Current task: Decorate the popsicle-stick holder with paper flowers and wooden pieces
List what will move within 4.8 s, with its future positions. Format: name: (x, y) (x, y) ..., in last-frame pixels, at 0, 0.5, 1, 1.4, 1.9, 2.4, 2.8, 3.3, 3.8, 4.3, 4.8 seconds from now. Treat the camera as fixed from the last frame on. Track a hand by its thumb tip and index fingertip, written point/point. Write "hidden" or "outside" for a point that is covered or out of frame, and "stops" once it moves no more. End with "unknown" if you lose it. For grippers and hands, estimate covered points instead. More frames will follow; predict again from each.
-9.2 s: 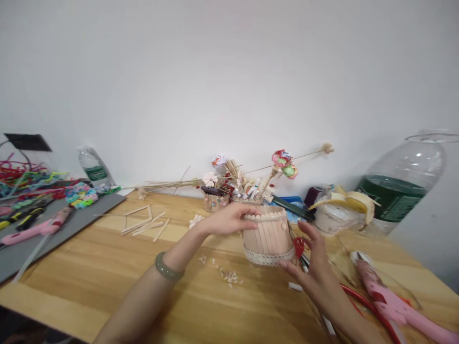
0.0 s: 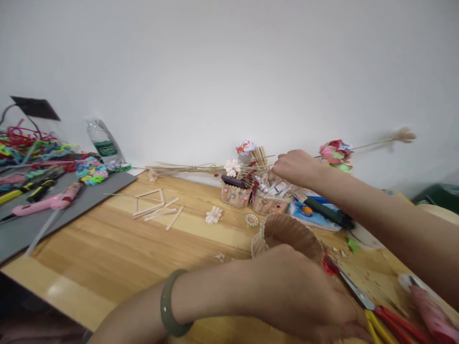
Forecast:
lace-trimmed popsicle-stick holder: (288, 241) (288, 254) (306, 258) (312, 262) (301, 259) (305, 264) (304, 263) stops
white dual-tip marker pen: hidden hidden outside (425, 299) (418, 286) (420, 309) (415, 309) (411, 309) (410, 310) (409, 309) (402, 309)
left hand: (366, 336)/(345, 333) (258, 230)/(272, 241) (319, 230)/(304, 237) (308, 247)/(310, 228) (301, 240)/(289, 245) (308, 249)/(300, 252) stops

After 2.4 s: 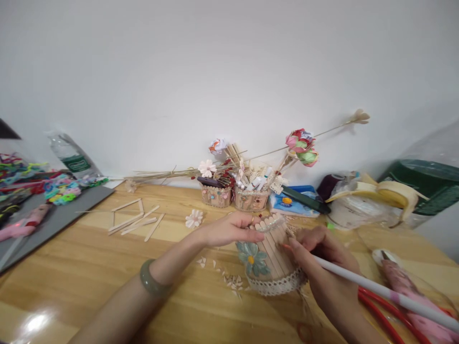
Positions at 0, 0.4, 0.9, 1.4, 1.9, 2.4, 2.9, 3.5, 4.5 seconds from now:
white dual-tip marker pen: (369, 285) (365, 285) (363, 285) (362, 287) (360, 286) (353, 287) (353, 288) (358, 290) (363, 284)

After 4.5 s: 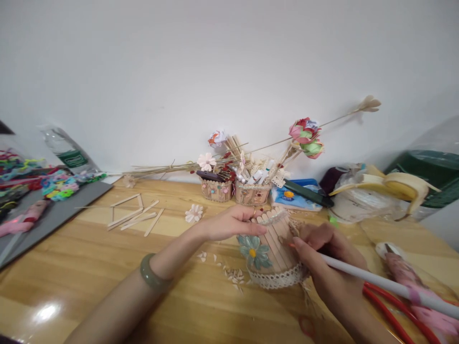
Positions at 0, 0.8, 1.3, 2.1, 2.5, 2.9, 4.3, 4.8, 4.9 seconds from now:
lace-trimmed popsicle-stick holder: (273, 250) (272, 250) (273, 250) (277, 251) (276, 247) (276, 248) (282, 262) (289, 273) (283, 273)
white dual-tip marker pen: (373, 279) (374, 281) (372, 276) (380, 265) (330, 227) (305, 251) (339, 218) (353, 217) (361, 218)
left hand: (273, 234)/(268, 237) (273, 233)/(276, 236) (274, 234)/(278, 236) (273, 233)/(273, 236) (270, 228)/(275, 205) (266, 220)/(280, 225) (286, 218)/(272, 235) (292, 216)/(277, 238) (278, 206)/(265, 232)
right hand: (293, 236)/(313, 256) (290, 236)/(310, 258) (293, 232)/(309, 251) (297, 231)/(314, 253) (312, 232)/(314, 254) (294, 237)/(282, 261) (299, 201)/(291, 225) (310, 200)/(304, 228) (342, 197)/(342, 225)

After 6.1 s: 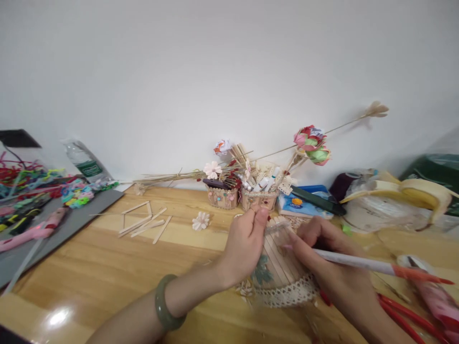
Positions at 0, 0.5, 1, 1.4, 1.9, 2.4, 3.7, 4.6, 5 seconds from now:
white dual-tip marker pen: (362, 263) (358, 264) (363, 267) (359, 269) (356, 268) (352, 267) (355, 269) (354, 266) (358, 266)
right hand: (290, 233)/(312, 255) (287, 233)/(308, 255) (290, 237)/(312, 259) (288, 236)/(310, 260) (287, 236)/(311, 259) (288, 236)/(308, 260) (290, 239)/(317, 266) (293, 233)/(315, 258) (294, 234)/(316, 258)

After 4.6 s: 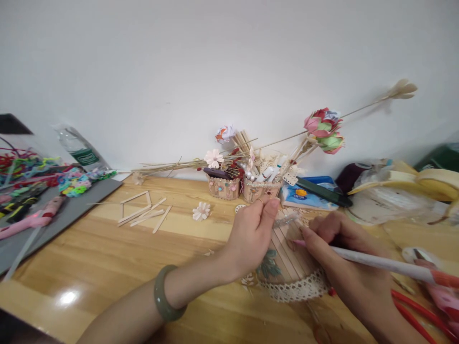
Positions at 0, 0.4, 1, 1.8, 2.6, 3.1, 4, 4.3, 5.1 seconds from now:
lace-trimmed popsicle-stick holder: (288, 260) (290, 261) (293, 264) (294, 262) (293, 263) (294, 262) stops
white dual-tip marker pen: (374, 262) (379, 262) (393, 266) (389, 264) (385, 267) (386, 265) (389, 262) stops
right hand: (303, 225)/(328, 252) (304, 226)/(328, 252) (307, 228)/(331, 252) (304, 231)/(329, 255) (302, 237)/(328, 259) (305, 235)/(332, 259) (308, 229)/(329, 251) (307, 227)/(329, 251) (308, 233)/(332, 254)

